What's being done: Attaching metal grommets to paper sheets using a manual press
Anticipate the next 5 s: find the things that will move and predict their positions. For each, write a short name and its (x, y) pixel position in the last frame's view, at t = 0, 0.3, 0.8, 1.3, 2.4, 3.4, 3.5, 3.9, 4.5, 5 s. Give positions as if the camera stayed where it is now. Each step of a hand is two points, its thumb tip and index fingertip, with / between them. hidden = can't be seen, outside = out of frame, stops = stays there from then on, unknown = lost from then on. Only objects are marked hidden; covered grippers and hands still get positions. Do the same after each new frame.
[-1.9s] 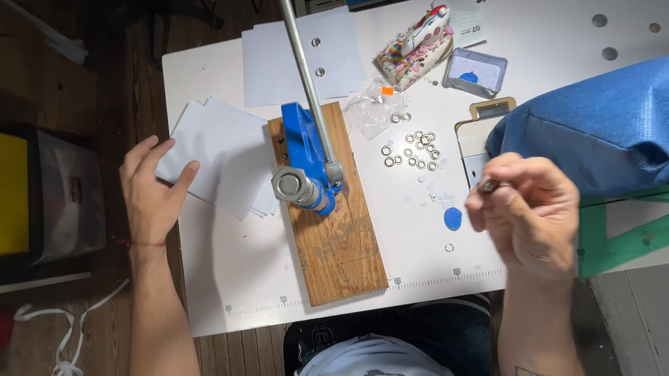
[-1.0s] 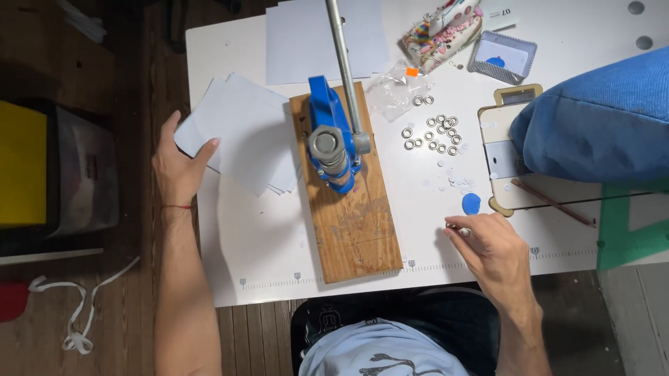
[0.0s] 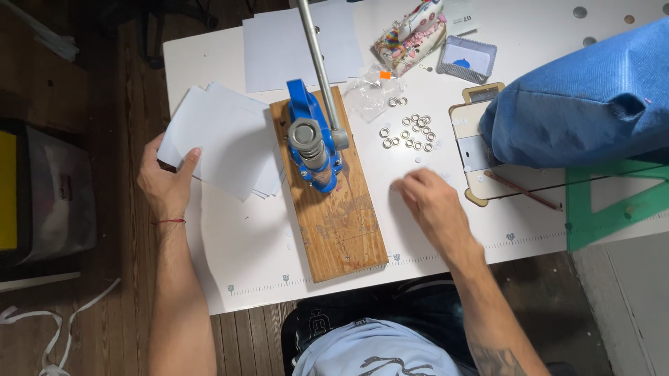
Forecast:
thin metal washer ring: (406, 188) (389, 172) (389, 172) (389, 172) (389, 172) (389, 172) (389, 172) (389, 172) hidden hidden
left hand: (196, 148)/(166, 136) (195, 153)/(159, 135) (339, 247)/(332, 235) (462, 160)/(465, 133) (468, 209)/(471, 173) (496, 199)/(497, 169) (477, 207)/(486, 176) (448, 256)/(457, 216) (425, 228)/(413, 177) (441, 202)/(427, 161)
right hand: (401, 190)/(394, 188) (414, 153)/(404, 141) (405, 198)/(405, 173) (449, 214)/(441, 200) (470, 136)/(454, 125) (519, 189)/(527, 174) (522, 186)/(534, 169) (500, 184)/(508, 170) (449, 206)/(438, 186) (432, 269)/(433, 237)

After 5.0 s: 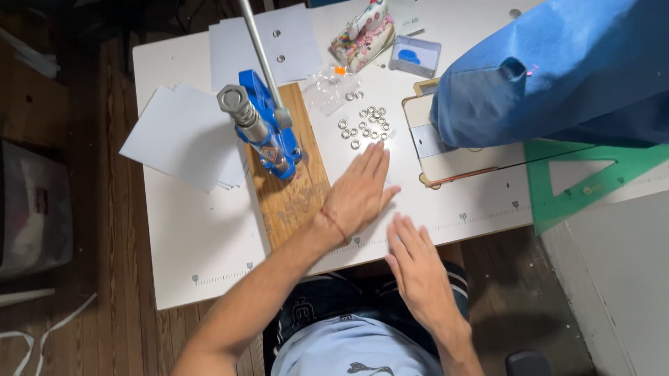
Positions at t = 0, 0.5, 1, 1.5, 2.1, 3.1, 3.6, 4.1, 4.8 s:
left hand: (401, 191)/(387, 152) (372, 146)/(361, 121) (376, 148)/(333, 122) (409, 226)/(376, 187) (251, 273)/(196, 255) (281, 285)/(267, 246) (274, 303)/(278, 290) (362, 197)/(362, 199) (365, 189)/(367, 193)
right hand: (393, 253)/(392, 222) (405, 166)/(389, 147) (388, 162)/(369, 150) (396, 141)/(381, 127) (396, 142)/(376, 124) (401, 200)/(403, 176) (393, 260)/(388, 253) (353, 273)/(353, 242) (386, 175)/(381, 170)

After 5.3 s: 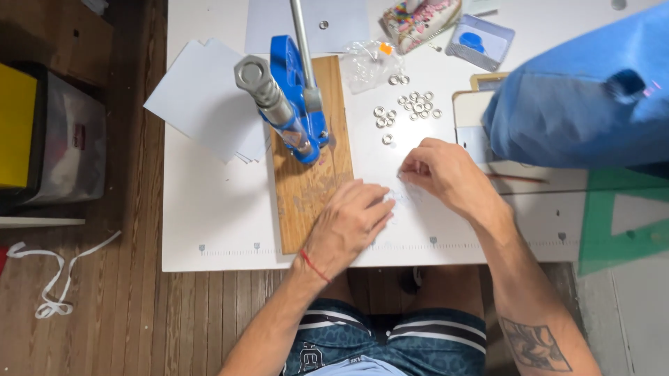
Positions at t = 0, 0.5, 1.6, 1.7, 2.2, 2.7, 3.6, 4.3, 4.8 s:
clear plastic bag with orange sticker: (371, 66) (371, 66) (407, 156) (392, 186) (385, 225) (391, 220) (377, 244) (351, 201) (360, 195)
bunch of silver grommets: (419, 104) (419, 104) (419, 104) (419, 104) (419, 104) (419, 104) (419, 104) (425, 110) (423, 118)
left hand: (391, 218)/(391, 210) (383, 144)/(391, 130) (438, 213)/(366, 113) (430, 211)/(377, 132) (413, 220)/(398, 189) (404, 227)/(399, 195) (390, 270)/(392, 200) (373, 228)/(349, 175) (379, 222)/(355, 169)
right hand: (407, 178)/(408, 171) (422, 133)/(417, 127) (411, 155)/(413, 161) (396, 182)/(401, 186) (416, 229)/(409, 220) (404, 224)/(394, 218) (421, 250)/(412, 254) (425, 123)/(415, 102) (429, 114)/(425, 110)

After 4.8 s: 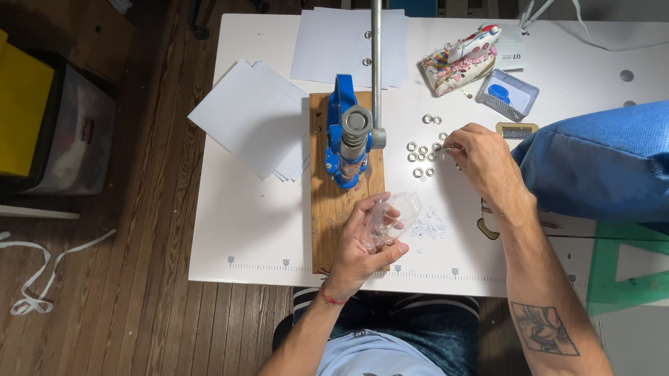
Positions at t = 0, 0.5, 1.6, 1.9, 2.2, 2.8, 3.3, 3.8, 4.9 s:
right hand: (451, 150)/(447, 146) (424, 226)/(415, 217) (412, 163)/(408, 154) (418, 155)/(413, 152) (426, 155)/(420, 150) (409, 232)/(403, 221) (408, 229)/(397, 213) (427, 190)/(425, 178) (420, 216)/(418, 212)

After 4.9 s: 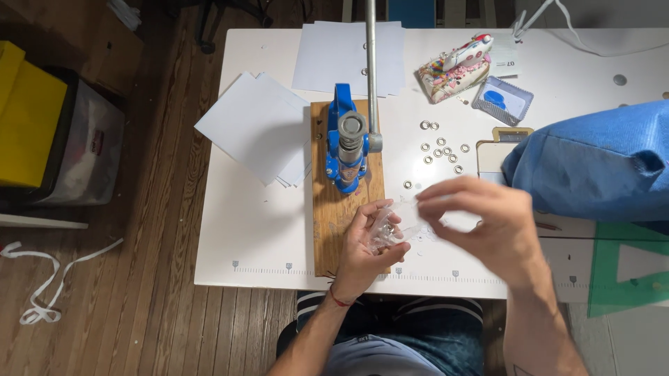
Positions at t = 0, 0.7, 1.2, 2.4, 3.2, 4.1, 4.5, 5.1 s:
right hand: (419, 216)/(417, 212) (437, 171)/(428, 159) (426, 172)/(427, 170) (417, 194)/(409, 197) (406, 218)/(408, 214) (423, 133)/(434, 138) (439, 114)/(446, 136) (386, 179)/(399, 198)

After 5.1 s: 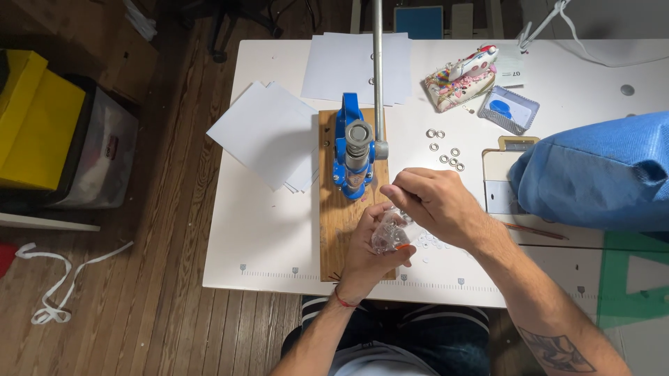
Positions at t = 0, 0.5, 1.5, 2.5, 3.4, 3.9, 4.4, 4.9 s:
right hand: (390, 186)/(403, 204) (447, 125)/(446, 131) (445, 145)/(432, 140) (446, 145)/(449, 152) (424, 196)/(423, 185) (447, 152)/(444, 133) (446, 158)/(433, 158) (438, 159)/(435, 152)

